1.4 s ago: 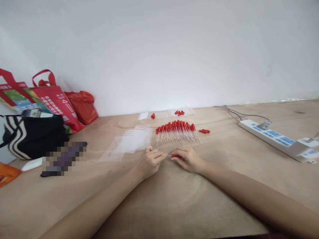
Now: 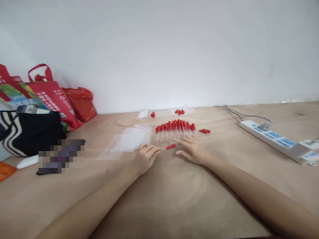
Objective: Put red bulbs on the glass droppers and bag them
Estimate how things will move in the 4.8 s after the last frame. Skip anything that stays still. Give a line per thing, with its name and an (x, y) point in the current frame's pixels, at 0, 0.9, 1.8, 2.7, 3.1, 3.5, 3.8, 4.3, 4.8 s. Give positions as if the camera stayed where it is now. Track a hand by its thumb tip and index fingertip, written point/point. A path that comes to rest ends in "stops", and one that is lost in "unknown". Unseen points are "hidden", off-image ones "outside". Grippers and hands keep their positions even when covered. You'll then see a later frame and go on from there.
red rubber bulb: (171, 147) (156, 131) stops
glass dropper tube: (162, 149) (155, 138) stops
red rubber bulb: (206, 131) (207, 130) (206, 128) (173, 151) (175, 153) (175, 155) (174, 157) (175, 152) (155, 126)
glass dropper tube: hidden hidden hidden (166, 151) (167, 153) (168, 155) (168, 157) (168, 154) (150, 133)
left hand: (159, 151)/(161, 151) (155, 138)/(155, 136) (146, 134)/(144, 136) (160, 152)/(163, 152) (161, 154)/(167, 153) (161, 155)/(168, 155) (162, 157)/(169, 157) (164, 155)/(170, 153) (148, 137)/(150, 138)
right hand: (178, 151)/(175, 141) (207, 130)/(206, 129) (209, 129)/(205, 126) (174, 152)/(169, 151) (173, 154)/(170, 154) (174, 156)/(171, 157) (172, 159)/(170, 158) (172, 156)/(171, 155) (197, 133)/(196, 132)

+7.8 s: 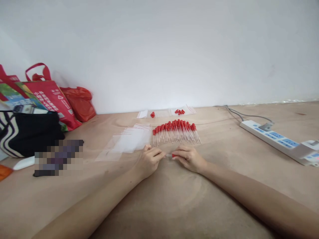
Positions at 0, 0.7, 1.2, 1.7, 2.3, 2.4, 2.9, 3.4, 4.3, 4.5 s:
red rubber bulb: (174, 156) (174, 158) (152, 126) (152, 130) stops
glass dropper tube: (168, 155) (168, 157) (147, 133) (151, 137) stops
clear zip bag: (109, 150) (109, 150) (109, 150) (109, 150) (109, 150) (107, 150) (110, 148) (173, 158) stops
left hand: (163, 154)/(167, 155) (166, 157)/(169, 158) (144, 139)/(147, 135) (150, 137)/(151, 136) (131, 147)/(131, 144) (124, 145)/(121, 141) (114, 144)/(116, 146) (165, 165)/(168, 154) stops
right hand: (174, 158)/(171, 157) (171, 159)/(170, 159) (186, 142)/(184, 136) (191, 138)/(189, 136) (179, 158)/(174, 151) (177, 162)/(172, 152) (177, 161)/(172, 151) (183, 153)/(176, 150) (181, 159)/(178, 160) (182, 174)/(172, 163)

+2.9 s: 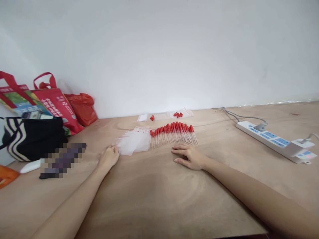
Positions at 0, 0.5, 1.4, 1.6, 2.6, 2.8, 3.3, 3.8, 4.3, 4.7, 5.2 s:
clear zip bag: (112, 150) (170, 158) stops
dropper with red bulb: hidden hidden hidden (192, 134) (192, 133) (193, 131) (191, 143) (178, 148) (168, 158) stops
dropper with red bulb: hidden hidden hidden hidden hidden hidden hidden hidden (193, 134) (193, 133) (199, 138)
left hand: (116, 146)/(117, 148) (164, 166)/(167, 155) (165, 168)/(169, 156) (165, 168)/(169, 154) (160, 167)/(166, 155) (160, 167)/(166, 155) unknown
right hand: (176, 162)/(171, 153) (181, 154)/(175, 151) (179, 160)/(176, 161) (180, 174)/(170, 163) (190, 127)/(191, 127) (192, 123)/(193, 125) (196, 132)/(198, 135) (185, 144)/(188, 143) (177, 155)/(176, 158) (193, 129)/(194, 130) (203, 127)/(203, 128)

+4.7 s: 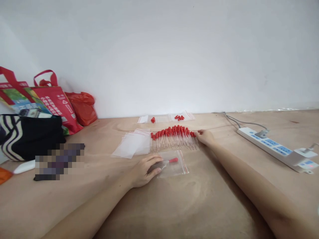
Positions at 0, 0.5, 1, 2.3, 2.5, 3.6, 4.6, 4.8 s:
dropper with red bulb: (195, 137) (201, 143) (190, 147) (171, 160) stops
dropper with red bulb: hidden hidden (193, 137) (196, 134) (201, 139) (174, 156) (172, 158) (172, 159)
left hand: (159, 169)/(164, 161) (159, 171)/(165, 162) (160, 171)/(166, 158) (162, 172)/(169, 162) (162, 172)/(168, 161) (161, 171)/(167, 157) (161, 171)/(160, 167) (162, 171)/(161, 167)
right hand: (194, 133)/(195, 134) (205, 132)/(205, 133) (196, 141)/(198, 143) (197, 133)/(197, 135) (201, 137)/(202, 135) (180, 154)/(178, 156) (185, 130)/(187, 131) (185, 130)/(187, 132)

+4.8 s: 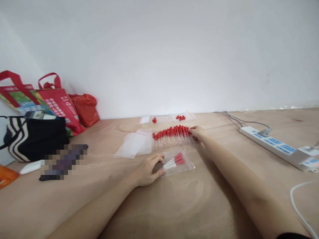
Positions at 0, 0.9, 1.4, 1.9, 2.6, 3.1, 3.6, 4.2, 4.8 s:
dropper with red bulb: (192, 134) (203, 137) (199, 145) (200, 149) (192, 154) (184, 160) (178, 159) stops
dropper with red bulb: hidden hidden hidden hidden hidden hidden (196, 137) (195, 136) (204, 134)
left hand: (164, 170)/(164, 167) (165, 171)/(167, 163) (165, 171)/(168, 162) (165, 172)/(168, 162) (165, 171)/(168, 161) (165, 172)/(167, 161) (165, 172)/(168, 161) (164, 173)/(170, 163) (165, 174)/(170, 163)
right hand: (187, 130)/(188, 131) (199, 138)/(206, 129) (195, 143)/(202, 140) (197, 146)/(204, 144) (190, 154)/(197, 151) (188, 163)/(188, 161) (182, 164)/(183, 164) (193, 136)/(195, 133) (200, 135)/(205, 128)

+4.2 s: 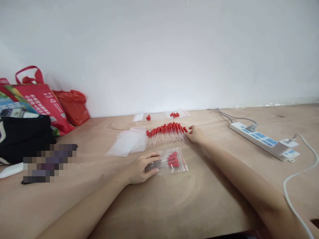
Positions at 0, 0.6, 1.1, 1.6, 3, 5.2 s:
clear zip bag: (171, 161) (172, 162) (172, 162) (171, 161) (169, 159) (196, 133)
dropper with red bulb: (188, 133) (196, 131) (192, 142) (183, 146) (167, 153) hidden
dropper with red bulb: hidden (190, 134) (202, 136) (215, 142) hidden (231, 173)
left hand: (157, 170)/(163, 160) (158, 171)/(163, 161) (158, 170)/(163, 160) (158, 170)/(163, 158) (159, 169)/(163, 155) (127, 145)/(130, 145)
right hand: (186, 133)/(189, 130) (193, 132)/(198, 125) (188, 139)/(196, 137) (183, 146)/(187, 144) (176, 151)/(174, 146) (199, 129)/(201, 127)

